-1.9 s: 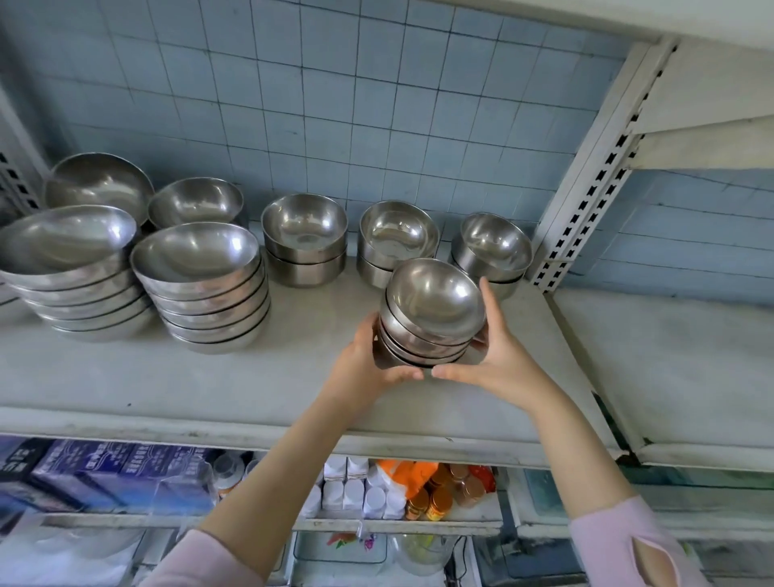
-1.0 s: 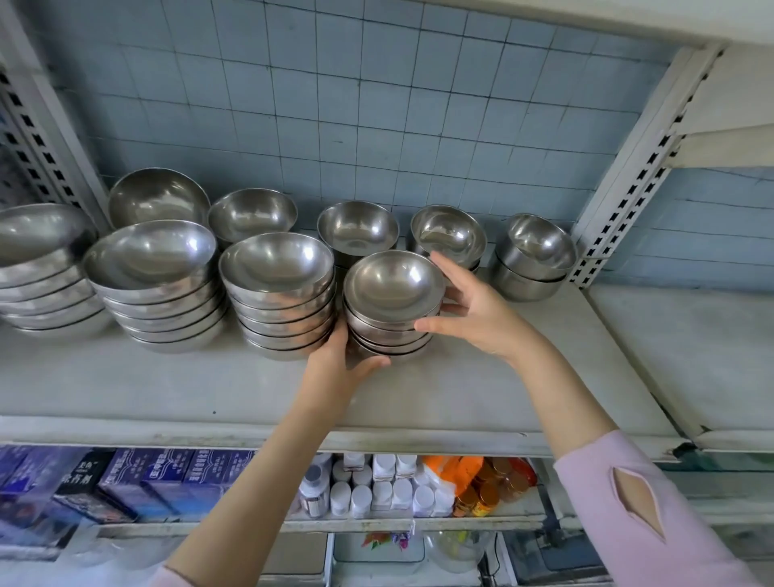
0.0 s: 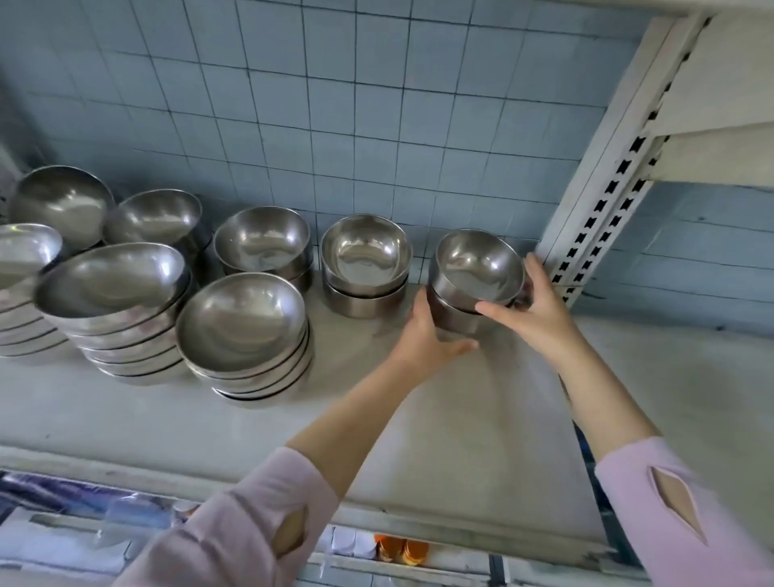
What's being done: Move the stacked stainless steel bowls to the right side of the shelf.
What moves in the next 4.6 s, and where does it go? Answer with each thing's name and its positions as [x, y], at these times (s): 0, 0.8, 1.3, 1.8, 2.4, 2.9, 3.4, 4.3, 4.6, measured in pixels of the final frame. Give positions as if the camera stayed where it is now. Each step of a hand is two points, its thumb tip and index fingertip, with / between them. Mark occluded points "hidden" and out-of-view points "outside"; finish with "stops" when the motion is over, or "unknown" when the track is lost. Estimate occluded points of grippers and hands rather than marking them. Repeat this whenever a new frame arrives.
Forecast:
deep steel bowl: [466, 312] [503, 427] [494, 427] [494, 433] [497, 430] [483, 400] [486, 398] [490, 404] [489, 404]
deep steel bowl: [478, 270] [519, 381] [512, 375] [515, 386] [517, 382] [502, 349] [503, 348] [502, 389] [501, 388]
deep steel bowl: [365, 254] [365, 254] [365, 254] [365, 254] [365, 254] [365, 254] [364, 257] [509, 325] [511, 326]
left hand: [479, 346]/[425, 286] [486, 460]/[447, 361] [484, 453]/[454, 357] [488, 455]/[457, 355] [489, 458]/[440, 353] [407, 301]/[316, 266] [382, 278]/[338, 245] [499, 357]/[468, 308] [496, 349]/[467, 289]
right hand: [471, 307]/[520, 253] [522, 450]/[562, 339] [507, 439]/[562, 349] [527, 457]/[565, 346] [510, 457]/[590, 347] [477, 427]/[527, 354] [476, 425]/[542, 341] [480, 419]/[548, 343] [481, 416]/[541, 343]

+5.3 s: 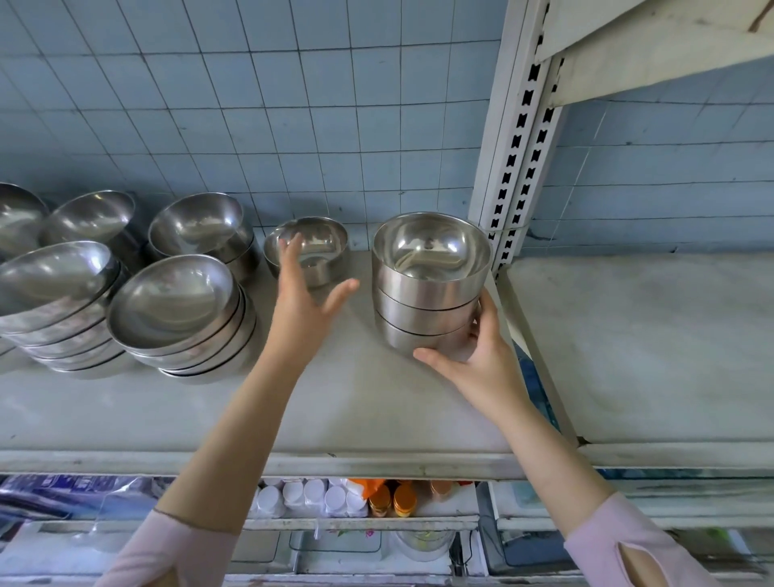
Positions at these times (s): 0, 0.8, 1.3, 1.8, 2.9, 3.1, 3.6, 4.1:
deep steel bowl: [426, 340] [428, 341] [426, 341] [425, 339] [374, 312] stops
deep steel bowl: [427, 318] [430, 321] [426, 324] [426, 322] [376, 295] stops
deep steel bowl: [432, 258] [433, 261] [429, 302] [429, 300] [367, 271] stops
deep steel bowl: [307, 251] [314, 209] [431, 236] [429, 234] [366, 213] [367, 214] [362, 235] [365, 247]
deep steel bowl: [198, 226] [198, 226] [198, 226] [198, 226] [209, 221] [192, 201] [294, 145] [326, 179]
left hand: [358, 279]/[299, 236] [342, 238]/[265, 193] [430, 284]/[379, 197] [426, 287]/[362, 184] [243, 240]/[199, 195] [229, 200]/[188, 175] [332, 162]/[344, 139] [354, 210]/[359, 178]
right hand: [416, 351]/[469, 282] [411, 353]/[469, 281] [412, 353]/[477, 277] [411, 353]/[468, 280] [307, 314]/[388, 267] stops

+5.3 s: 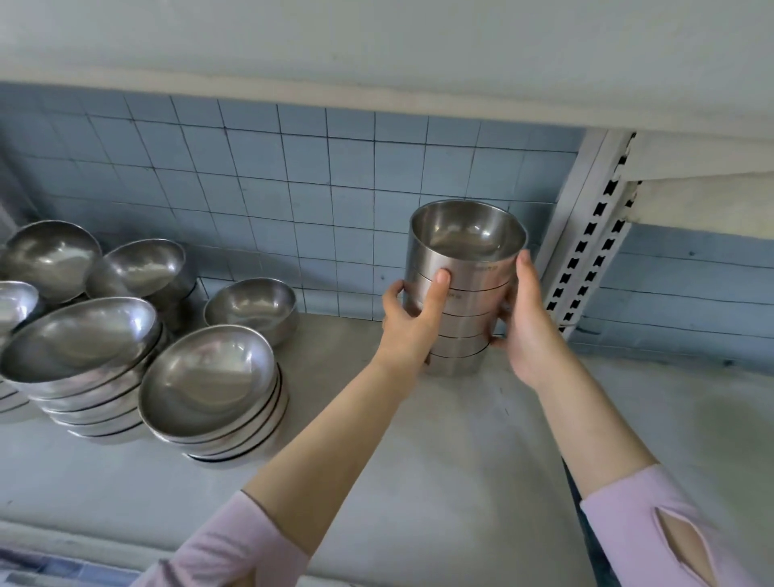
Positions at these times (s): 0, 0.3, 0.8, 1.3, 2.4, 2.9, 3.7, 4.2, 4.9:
deep steel bowl: [455, 363] [442, 355] stops
deep steel bowl: [252, 311] [252, 311] [252, 311] [248, 309] [430, 415] [485, 478] [473, 513] [459, 506] [459, 506]
deep steel bowl: [139, 271] [139, 271] [139, 271] [143, 266] [267, 325] [464, 449] [505, 458] [472, 499] [472, 499]
left hand: [454, 261]/[414, 271] [458, 292]/[395, 281] [193, 259]/[161, 217] [179, 295]/[164, 231] [310, 340]/[329, 238] [501, 498]/[489, 363] [518, 530]/[542, 398] [427, 459]/[417, 329] [19, 245]/[30, 200]
right hand: [519, 243]/[492, 251] [528, 284]/[498, 291] [300, 267]/[302, 273] [273, 285]/[293, 289] [486, 397]/[478, 387] [478, 543]/[513, 455] [475, 535]/[528, 436] [522, 469]/[543, 366] [127, 248]/[180, 261]

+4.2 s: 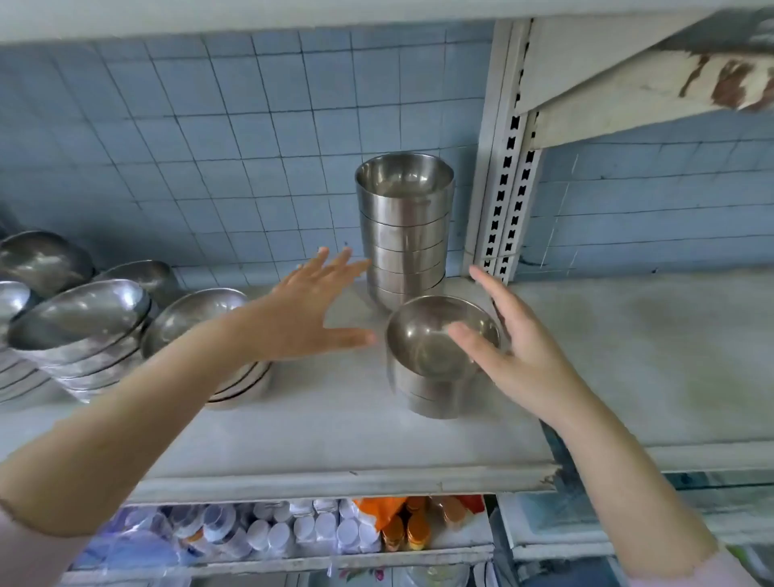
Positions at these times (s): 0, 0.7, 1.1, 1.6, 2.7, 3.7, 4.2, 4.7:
deep steel bowl: [139, 281] [139, 281] [141, 285] [136, 283] [447, 305] [435, 356] stops
deep steel bowl: [41, 261] [41, 261] [57, 265] [29, 257] [286, 246] [457, 294] [455, 299] [437, 314]
left hand: [385, 340]/[370, 256] [2, 244]/outside [72, 278]/[89, 262] [45, 271]/[49, 241] [312, 262]/[313, 181] [493, 340]/[506, 258] [473, 349]/[494, 241] [212, 227]/[227, 173]
right hand: [453, 325]/[468, 261] [103, 237]/[154, 247] [137, 261]/[177, 278] [148, 268]/[160, 272] [494, 277]/[475, 288] [443, 382]/[477, 304] [438, 382]/[475, 305] [318, 234]/[338, 191]

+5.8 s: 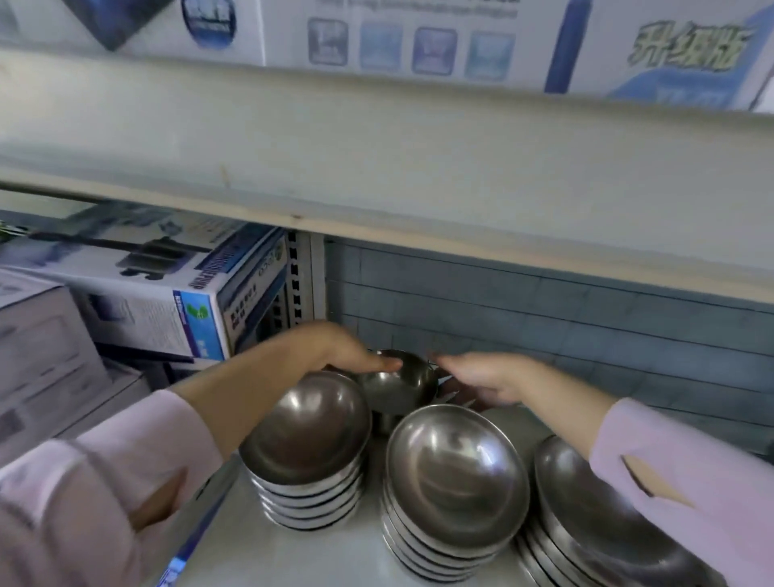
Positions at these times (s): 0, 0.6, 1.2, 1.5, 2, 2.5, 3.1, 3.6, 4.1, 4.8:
deep steel bowl: [397, 381] [490, 317] outside outside outside outside outside outside outside outside
left hand: [415, 371]/[356, 369] [482, 328]/[452, 320] outside outside outside outside outside outside outside outside
right hand: [425, 348]/[423, 394] [550, 311]/[527, 293] outside outside outside outside outside unknown

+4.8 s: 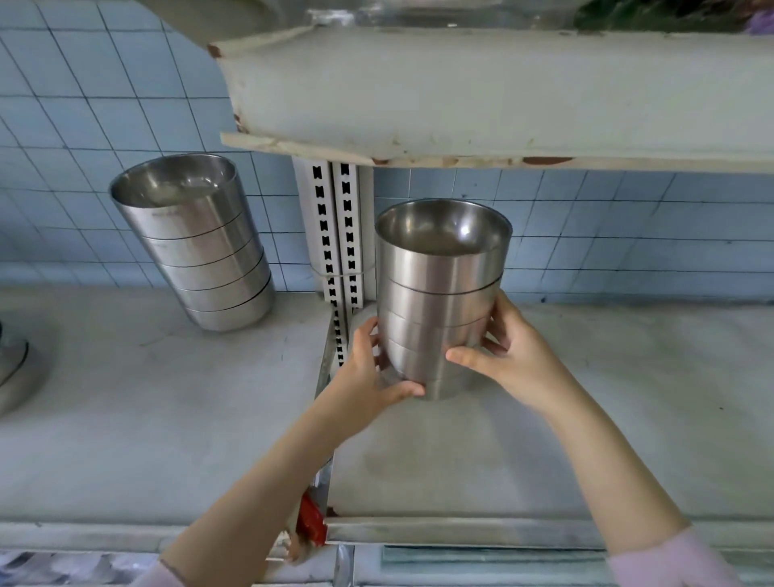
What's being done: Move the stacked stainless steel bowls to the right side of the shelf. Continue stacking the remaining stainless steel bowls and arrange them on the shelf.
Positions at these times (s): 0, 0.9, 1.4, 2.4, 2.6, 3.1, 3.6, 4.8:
deep steel bowl: [231, 313] [231, 313] [231, 313] [224, 430] [283, 439] [510, 447] [555, 408] [517, 327]
deep steel bowl: [221, 293] [221, 293] [221, 293] [215, 414] [277, 419] [512, 424] [558, 389] [522, 308]
deep steel bowl: [210, 270] [210, 270] [210, 270] [204, 395] [272, 393] [521, 399] [568, 367] [529, 285]
deep steel bowl: [197, 243] [197, 243] [197, 243] [191, 366] [263, 361] [533, 367] [585, 337] [537, 259]
deep steel bowl: [178, 195] [178, 195] [178, 195] [155, 286] [240, 279] [561, 294] [620, 270] [553, 212]
deep steel bowl: [429, 381] [426, 331] [421, 327] stops
deep steel bowl: [431, 362] [427, 311] [422, 306] stops
deep steel bowl: [434, 338] [428, 287] [424, 282] stops
deep steel bowl: [438, 305] [430, 258] stops
deep steel bowl: [443, 243] [433, 208] stops
left hand: [420, 392]/[379, 321] [415, 332]/[378, 280] [228, 330]/[143, 306] [138, 452]/[157, 358] [207, 453]/[220, 348] [510, 466]/[486, 375] [592, 422]/[543, 350] [537, 336]/[480, 289]
right hand: [443, 355]/[464, 288] [445, 222]/[482, 184] [409, 298]/[444, 273] [120, 343]/[158, 290] [170, 365]/[290, 297] [637, 349]/[595, 316] [632, 364]/[636, 298] [574, 277]/[584, 246]

